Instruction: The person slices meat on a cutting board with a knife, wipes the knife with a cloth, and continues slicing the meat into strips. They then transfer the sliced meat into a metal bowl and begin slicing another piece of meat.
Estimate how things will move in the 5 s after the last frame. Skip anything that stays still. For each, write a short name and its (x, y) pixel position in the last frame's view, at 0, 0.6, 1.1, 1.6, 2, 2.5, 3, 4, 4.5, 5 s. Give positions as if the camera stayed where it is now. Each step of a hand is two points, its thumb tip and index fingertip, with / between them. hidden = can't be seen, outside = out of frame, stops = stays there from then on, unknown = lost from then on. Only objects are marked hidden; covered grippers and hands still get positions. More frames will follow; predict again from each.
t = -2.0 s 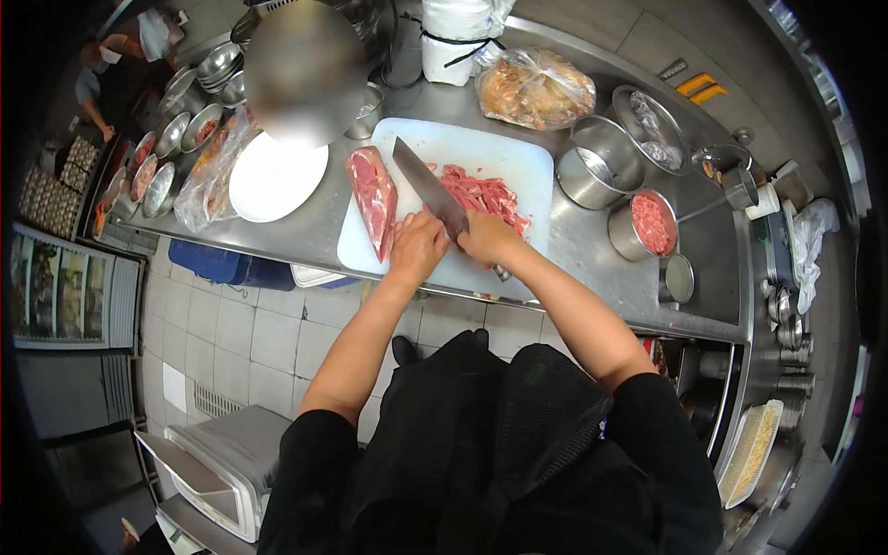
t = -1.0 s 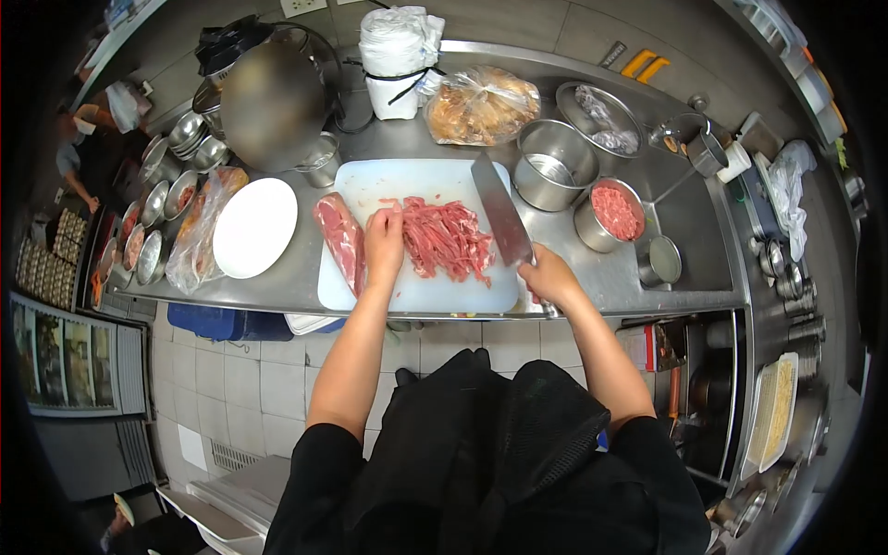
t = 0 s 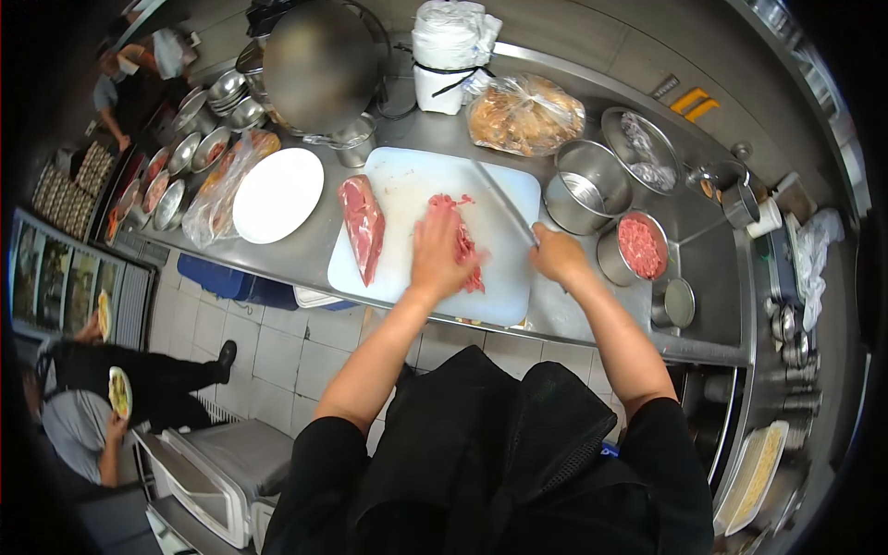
steel cleaver: (509, 208) (504, 240) (472, 284) (520, 274) (653, 256) (591, 241) (535, 248) (540, 257) (533, 262) (509, 237)
pile of raw meat strips: (454, 241) (447, 240) (446, 241) (500, 202) (600, 183) (585, 184) stops
left hand: (484, 252)/(455, 212) (476, 261)/(440, 204) (476, 261)/(459, 229) (529, 225)/(517, 193) (623, 184)/(613, 161) (431, 212)/(426, 197) (437, 216)/(434, 216) (571, 170)/(566, 165) (535, 168)/(537, 162) (374, 235)/(347, 204)
right hand: (536, 251)/(537, 237) (532, 287)/(528, 277) (475, 324)/(481, 325) (524, 308)/(527, 310) (653, 304)/(651, 304) (609, 295)/(609, 294) (549, 291)/(550, 290) (553, 299)/(550, 296) (557, 308)/(559, 302) (532, 284)/(535, 274)

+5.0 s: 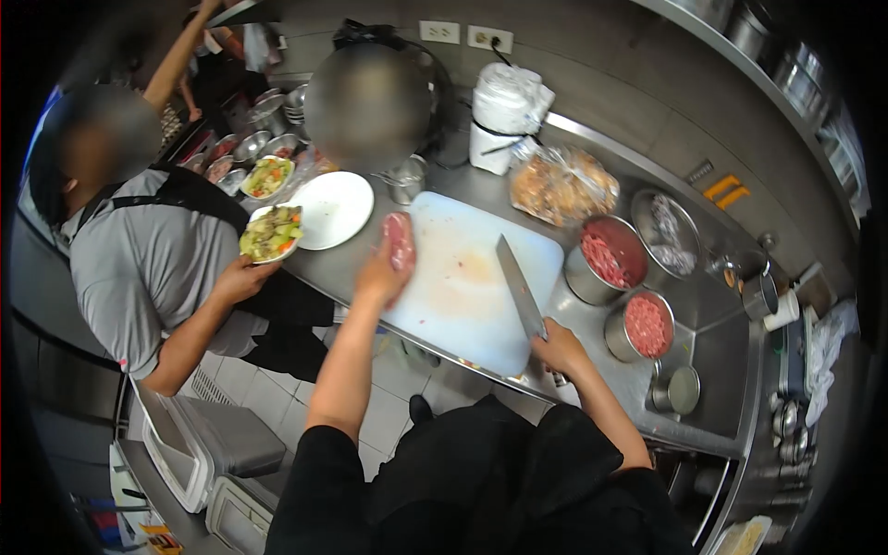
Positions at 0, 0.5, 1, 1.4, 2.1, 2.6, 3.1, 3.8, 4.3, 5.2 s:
steel cleaver: (523, 293) (526, 290) (524, 288) (526, 288) (526, 290) (517, 285) (508, 289) (498, 285) (497, 279) (483, 276)
long piece of raw meat: (398, 250) (407, 259) (420, 262) (454, 288) (457, 287) (462, 280) stops
left hand: (403, 265)/(386, 232) (416, 247)/(412, 234) (430, 247)/(419, 240) (467, 274)/(456, 266) (463, 303)/(468, 280) (476, 288)/(474, 275) stops
right hand: (535, 339)/(540, 333) (532, 337)/(538, 333) (532, 336)/(538, 332) (535, 334)/(538, 324) (540, 336)/(542, 327) (542, 330)/(554, 326) (542, 332)/(556, 328) (526, 323)/(532, 321) (527, 322)/(533, 317) (512, 315)/(515, 313)

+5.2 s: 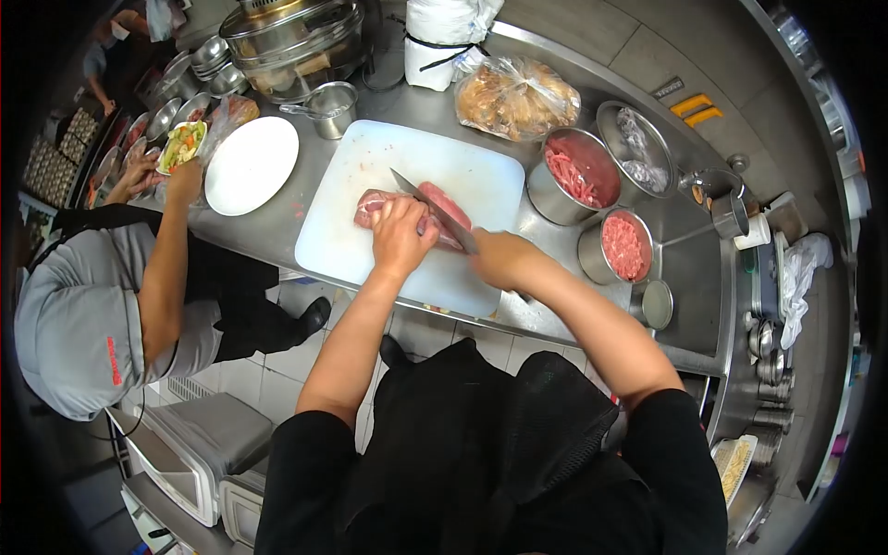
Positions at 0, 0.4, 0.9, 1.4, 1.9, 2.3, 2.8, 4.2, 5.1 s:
steel cleaver: (440, 215) (445, 217) (455, 220) (424, 205) (435, 219) (442, 207) (442, 224) (438, 221) (417, 210)
left hand: (429, 226)/(424, 216) (427, 227)/(423, 218) (422, 227)/(415, 216) (423, 225)/(417, 217) (421, 226)/(417, 220) (419, 228)/(413, 223) (418, 226)/(413, 222) (403, 220)/(399, 210) (403, 222)/(401, 213)
right hand: (480, 257)/(482, 251) (486, 258)/(489, 253) (499, 266)/(509, 259) (465, 250)/(467, 241) (481, 267)/(480, 257) (480, 257)/(490, 256) (485, 273)/(493, 270) (489, 266)/(500, 250) (460, 260)/(469, 253)

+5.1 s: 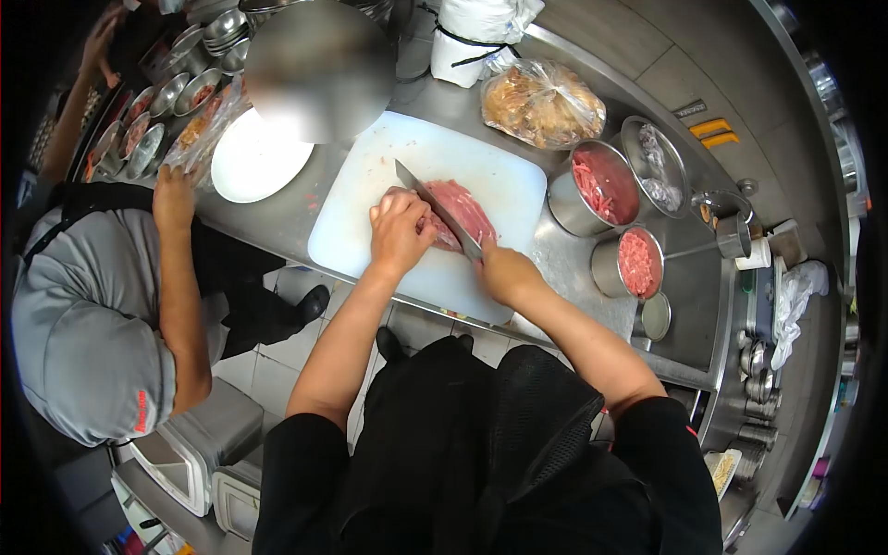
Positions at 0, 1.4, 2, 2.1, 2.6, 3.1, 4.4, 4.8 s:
steel cleaver: (443, 214) (453, 226) (452, 210) (458, 227) (425, 201) (430, 192) (432, 203) (455, 221)
left hand: (427, 225)/(426, 216) (427, 223)/(425, 214) (419, 220)/(415, 208) (418, 221)/(414, 209) (419, 220)/(415, 209) (414, 220)/(411, 209) (410, 221)/(406, 206) (410, 223)/(401, 205)
right hand: (483, 268)/(492, 261) (490, 276)/(498, 266) (496, 263)/(506, 249) (506, 278)/(514, 262) (459, 247)/(470, 241) (464, 237)/(474, 231) (458, 241)/(469, 239) (504, 271)/(510, 256)

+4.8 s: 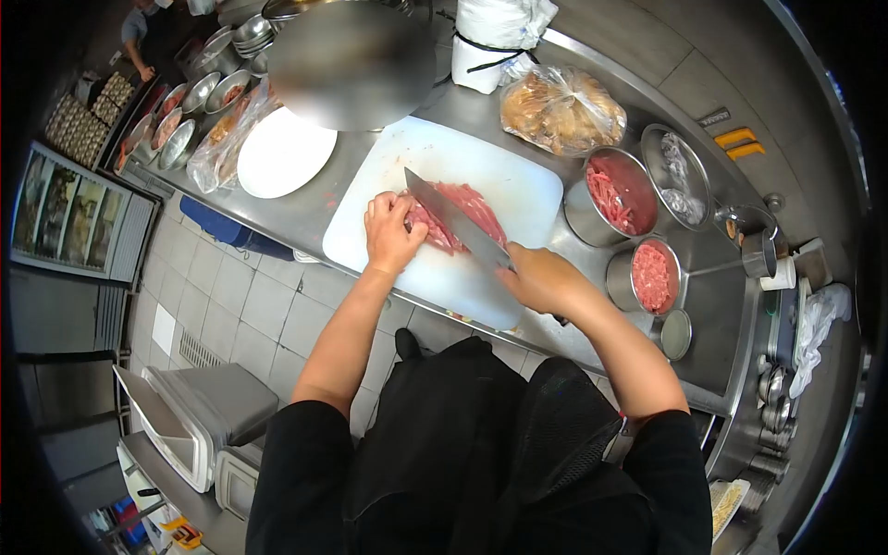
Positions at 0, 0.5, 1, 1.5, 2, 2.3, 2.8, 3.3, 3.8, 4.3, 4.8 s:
steel cleaver: (459, 223) (421, 202) (419, 188) (444, 227) (400, 191) (417, 190) (431, 225) (405, 189) (443, 233) (396, 190) (431, 208)
left hand: (419, 224)/(412, 207) (418, 225)/(411, 210) (408, 226)/(402, 211) (411, 226)/(405, 211) (406, 227)/(404, 217) (404, 224)/(400, 212) (407, 227)/(403, 214) (403, 228)/(400, 217) (405, 227)/(402, 215) (406, 228)/(405, 217) (398, 225)/(393, 218)
right hand: (504, 275)/(514, 261) (456, 252)/(461, 246) (455, 239)/(459, 212) (488, 277)/(502, 261) (428, 233)/(445, 226) (451, 236)/(466, 223) (470, 275)/(488, 262) (432, 232)/(444, 224) (489, 282)/(505, 270) (426, 233)/(440, 229) (469, 255)/(481, 240)

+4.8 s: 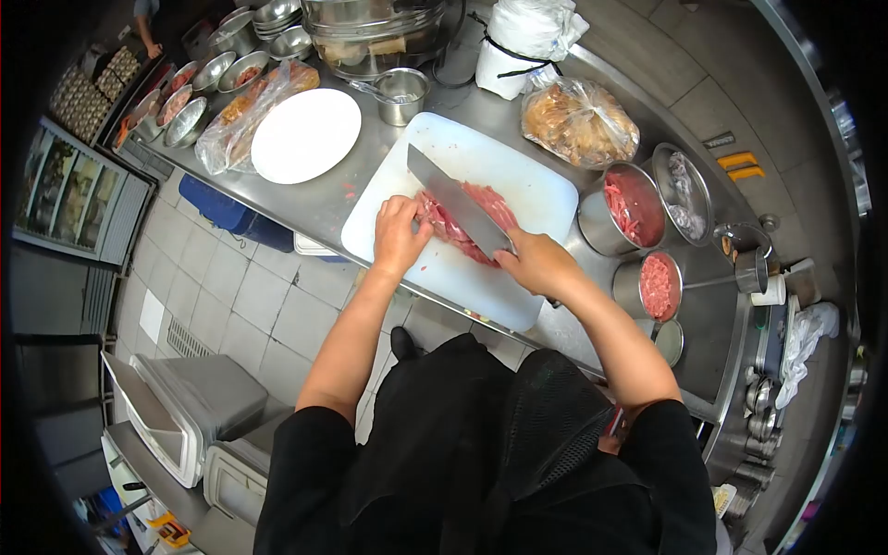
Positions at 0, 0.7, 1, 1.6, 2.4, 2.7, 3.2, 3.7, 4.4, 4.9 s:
steel cleaver: (462, 207) (432, 207) (452, 185) (550, 220) (546, 220) (545, 219) (544, 220) (544, 219) (552, 219) (554, 221)
left hand: (423, 222)/(419, 214) (428, 226)/(423, 221) (427, 224)/(421, 219) (494, 194)/(490, 181) (490, 268)/(490, 244) (488, 260)/(489, 248) (434, 222)/(434, 222) (455, 213)/(445, 184) (517, 235)/(513, 209) (516, 230)/(515, 203)
right hand: (498, 255)/(508, 242) (463, 253)/(476, 250) (475, 243)/(478, 238) (559, 271)/(563, 271) stops

